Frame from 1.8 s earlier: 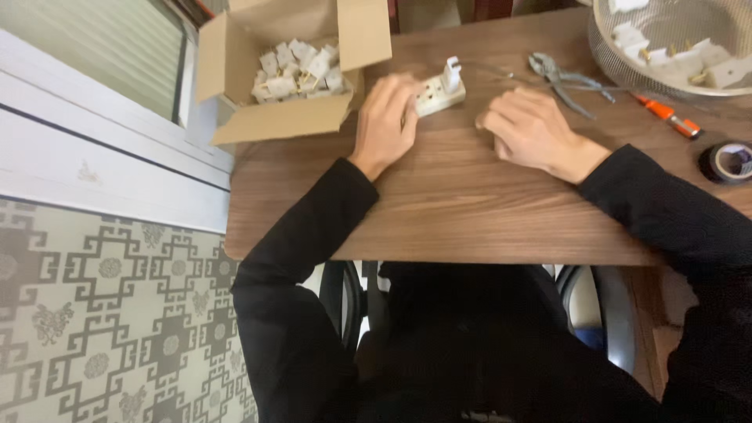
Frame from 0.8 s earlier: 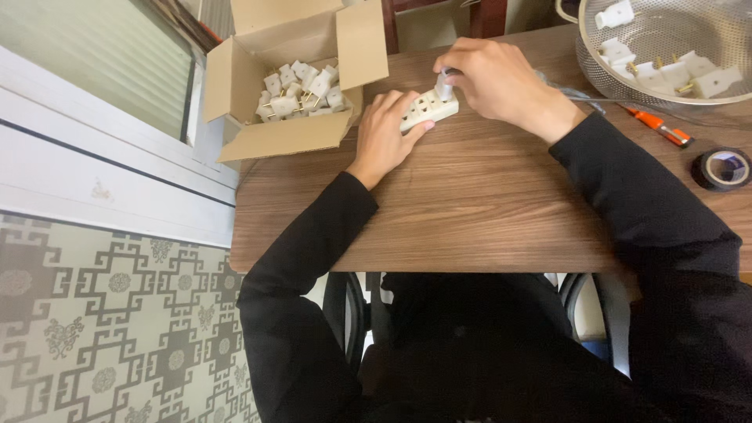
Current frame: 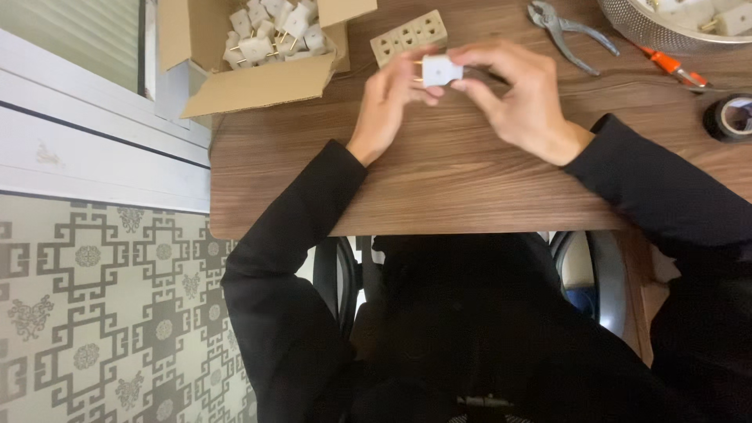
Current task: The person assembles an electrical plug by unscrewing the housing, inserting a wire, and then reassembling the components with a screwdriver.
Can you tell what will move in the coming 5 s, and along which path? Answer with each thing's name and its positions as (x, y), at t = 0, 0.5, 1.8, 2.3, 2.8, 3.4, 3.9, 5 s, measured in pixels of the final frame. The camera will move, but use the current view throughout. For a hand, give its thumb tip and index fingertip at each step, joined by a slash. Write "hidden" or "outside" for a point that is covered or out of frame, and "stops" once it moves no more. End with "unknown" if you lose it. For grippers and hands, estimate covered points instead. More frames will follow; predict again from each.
white plug housing: (439, 71) (433, 85) (440, 86) (439, 90) stops
orange screwdriver: (672, 66) (699, 79) (566, 62) (506, 72) (484, 81) (450, 83) (461, 76) (469, 73)
thin wire with brass pins: (488, 75) (480, 93) (479, 80) hidden hidden hidden hidden hidden
left hand: (411, 65)/(433, 50) (441, 97)/(443, 74) (440, 104)/(446, 63) (440, 104)/(449, 71) (442, 107)/(451, 76) (442, 107)/(443, 75) stops
right hand: (449, 87)/(455, 59) (614, 68)/(609, 65) (613, 50)/(605, 59) (516, 64)/(518, 60) (491, 79)/(501, 74) (455, 85)/(474, 83) (448, 84)/(470, 68) (471, 59)/(479, 48)

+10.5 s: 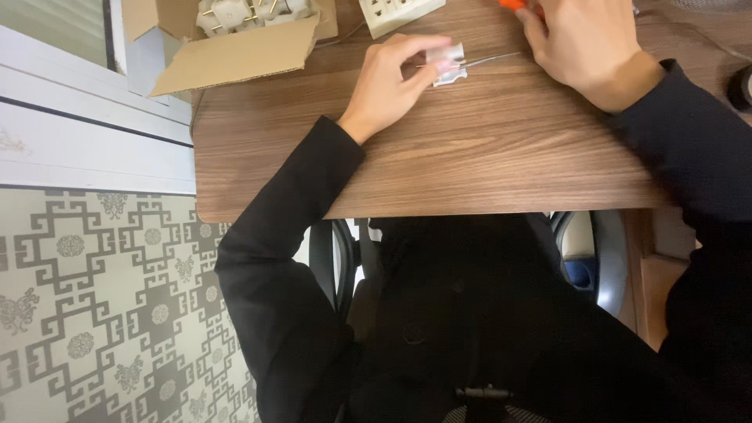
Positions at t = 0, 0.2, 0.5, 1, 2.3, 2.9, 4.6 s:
white plug cover: (445, 53) (435, 39) (423, 43) (425, 59) (431, 57) stops
orange screwdriver: hidden (507, 3) (503, 5) (520, 2) (520, 2) (520, 2) outside
thin wire with brass pins: (491, 59) (491, 59) (491, 59) (460, 73) (453, 57) (440, 33) (459, 43)
left hand: (445, 64)/(451, 42) (431, 44)/(439, 34) (425, 46)/(425, 37) (431, 64)/(438, 47) (447, 64)/(451, 49) (424, 34)/(424, 12) (416, 33)/(423, 16)

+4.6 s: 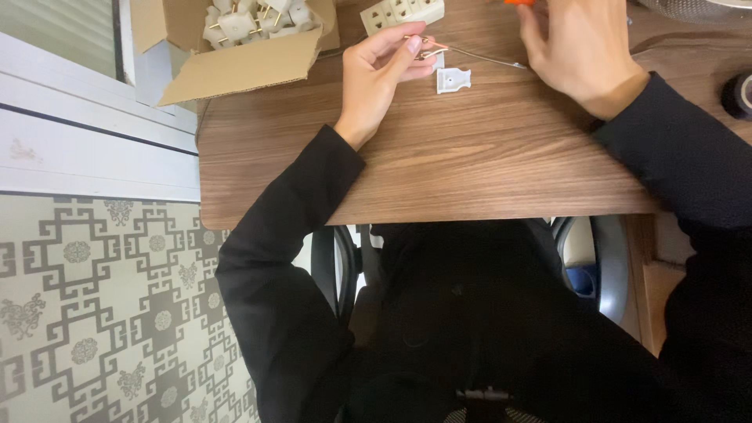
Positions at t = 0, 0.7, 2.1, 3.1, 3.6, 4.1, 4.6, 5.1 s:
orange screwdriver: (517, 2) (479, 54) (491, 64) (506, 48) (505, 50) (496, 51) (503, 38) (510, 41)
thin wire with brass pins: (461, 52) (431, 50) (454, 65) (467, 71) (469, 72) stops
left hand: (418, 42)/(425, 26) (417, 40)/(419, 28) (426, 51)/(430, 38) (431, 70)/(441, 57) (426, 72)/(439, 60) (432, 67)/(440, 61) (433, 63)/(440, 54) (435, 59)/(439, 45)
right hand: (523, 7)/(543, 8) (490, 54)/(491, 48) (487, 71)/(496, 53) (509, 46)/(515, 36) (510, 50)/(514, 40) (503, 56)/(510, 42) (508, 40)/(516, 19) (508, 36)/(509, 10)

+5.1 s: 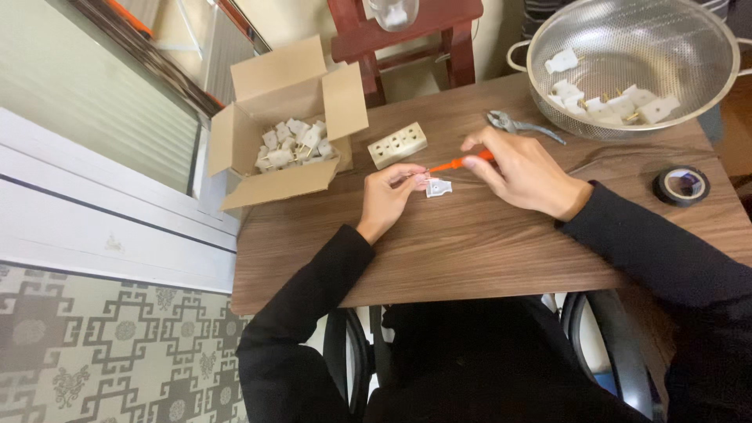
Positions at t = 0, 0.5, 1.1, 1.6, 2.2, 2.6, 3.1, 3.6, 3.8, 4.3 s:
orange screwdriver: (461, 162) (460, 168) (453, 166) (458, 166) (456, 166) (463, 143) (464, 150) (453, 152) stops
right hand: (468, 159)/(465, 144) (472, 162)/(470, 140) (471, 157)/(470, 140) (480, 152)/(477, 136) (474, 151)/(476, 138) (483, 140)/(480, 135) (484, 161)/(486, 150) (447, 191)/(446, 186) (448, 189)/(451, 188) (452, 192)/(458, 194)

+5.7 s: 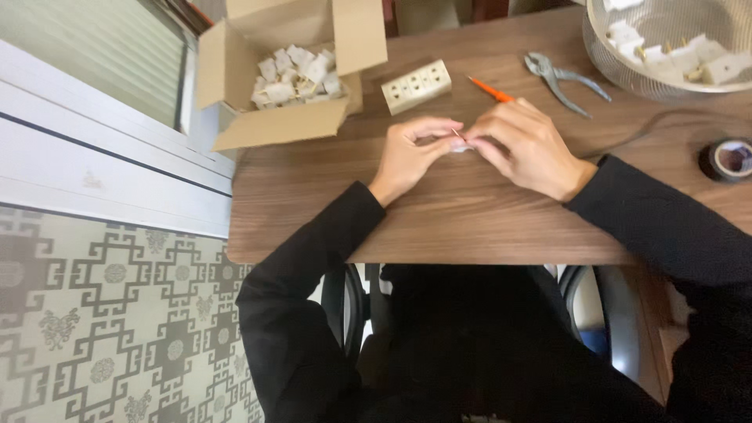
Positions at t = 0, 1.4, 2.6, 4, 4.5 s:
right hand: (471, 142)/(469, 138) (472, 146)/(470, 143) (470, 147)/(483, 153) (470, 147)/(481, 156) (473, 147)/(485, 150)

